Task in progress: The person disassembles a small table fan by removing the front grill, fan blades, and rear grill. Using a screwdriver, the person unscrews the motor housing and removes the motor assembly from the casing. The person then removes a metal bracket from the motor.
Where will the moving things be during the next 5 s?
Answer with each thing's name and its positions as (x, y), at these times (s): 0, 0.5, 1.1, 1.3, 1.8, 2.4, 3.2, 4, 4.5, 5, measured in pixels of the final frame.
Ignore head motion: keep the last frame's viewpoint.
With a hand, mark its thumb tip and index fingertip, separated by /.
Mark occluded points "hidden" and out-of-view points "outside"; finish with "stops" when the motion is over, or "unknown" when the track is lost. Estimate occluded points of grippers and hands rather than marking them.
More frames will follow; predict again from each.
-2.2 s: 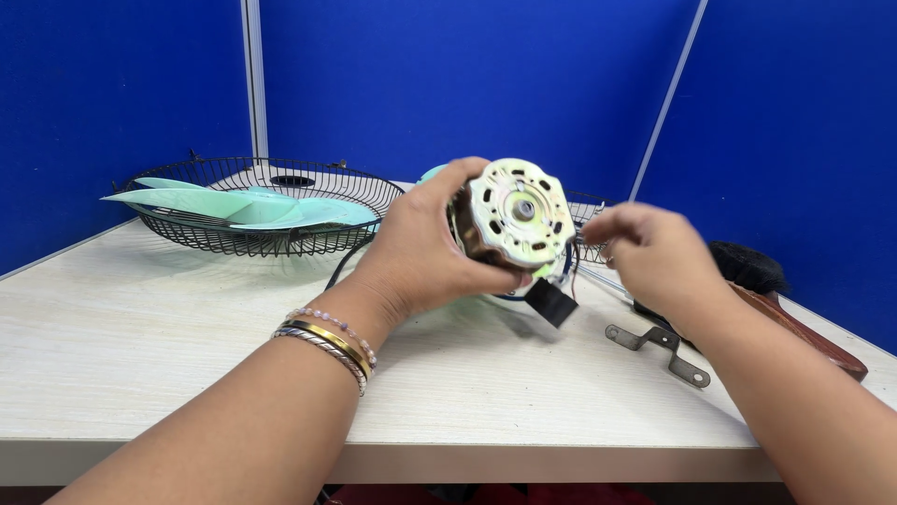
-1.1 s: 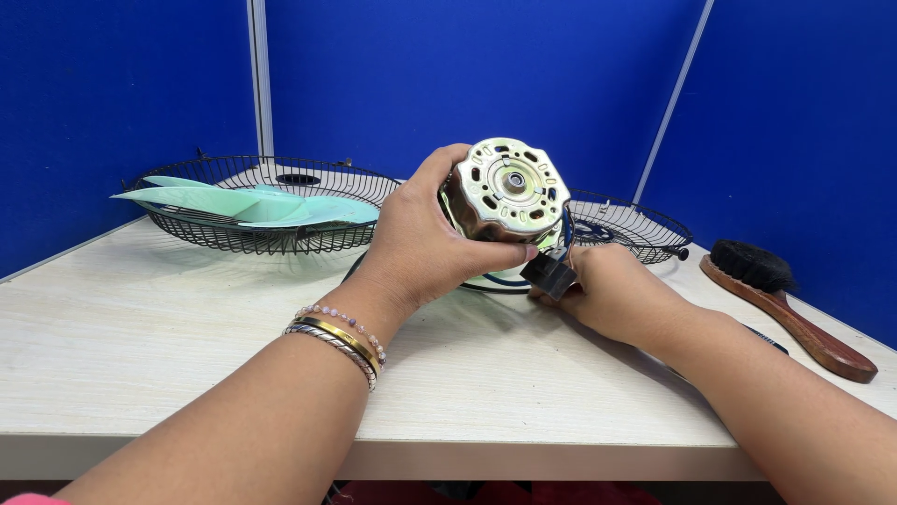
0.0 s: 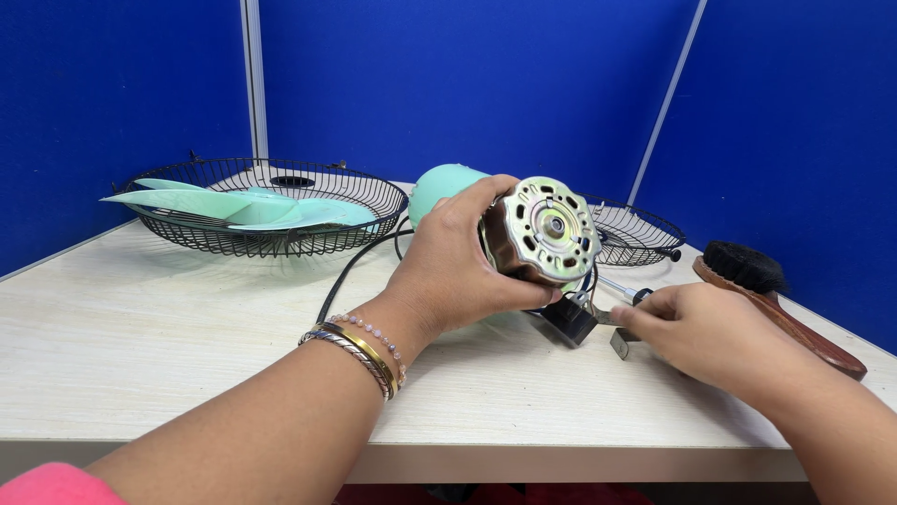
bent metal bracket: (617, 327) (620, 339) (629, 305) (665, 196) (570, 217) (568, 222) (574, 222) stops
left hand: (554, 301)/(521, 192) (558, 296)/(517, 187) (559, 298)/(518, 189) (557, 298)/(517, 189) (556, 305)/(529, 200) (553, 314)/(534, 178) (556, 308)/(538, 185) stops
right hand: (621, 324)/(640, 327) (622, 321)/(628, 326) (654, 287)/(646, 300) (689, 208)/(676, 210) (591, 220)/(584, 192) (583, 233)/(576, 206) (594, 273)/(610, 205) (591, 276)/(599, 236) (587, 288)/(593, 237) (587, 284)/(586, 251)

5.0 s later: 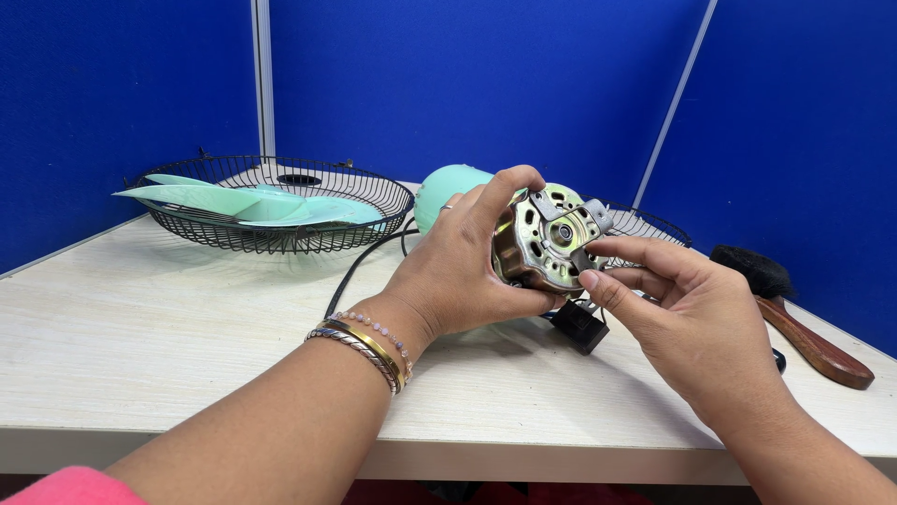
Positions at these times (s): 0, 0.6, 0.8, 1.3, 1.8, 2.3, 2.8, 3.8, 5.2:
bent metal bracket: (583, 224) (560, 285) (575, 389) (497, 366) (553, 351) (657, 236) (589, 217) (598, 201) (582, 222)
left hand: (562, 309)/(545, 186) (563, 306)/(545, 187) (559, 307)/(546, 188) (546, 298)/(533, 183) (547, 303)/(535, 183) (544, 307)/(529, 167) (548, 307)/(531, 167) (549, 312)/(532, 170) (554, 310)/(545, 197)
right hand: (591, 285)/(590, 253) (593, 281)/(591, 260) (591, 278)/(596, 264) (542, 439)/(501, 404) (576, 373)/(557, 347) (682, 272)/(656, 257) (593, 261)/(583, 237) (623, 210)/(601, 206) (595, 241)/(581, 233)

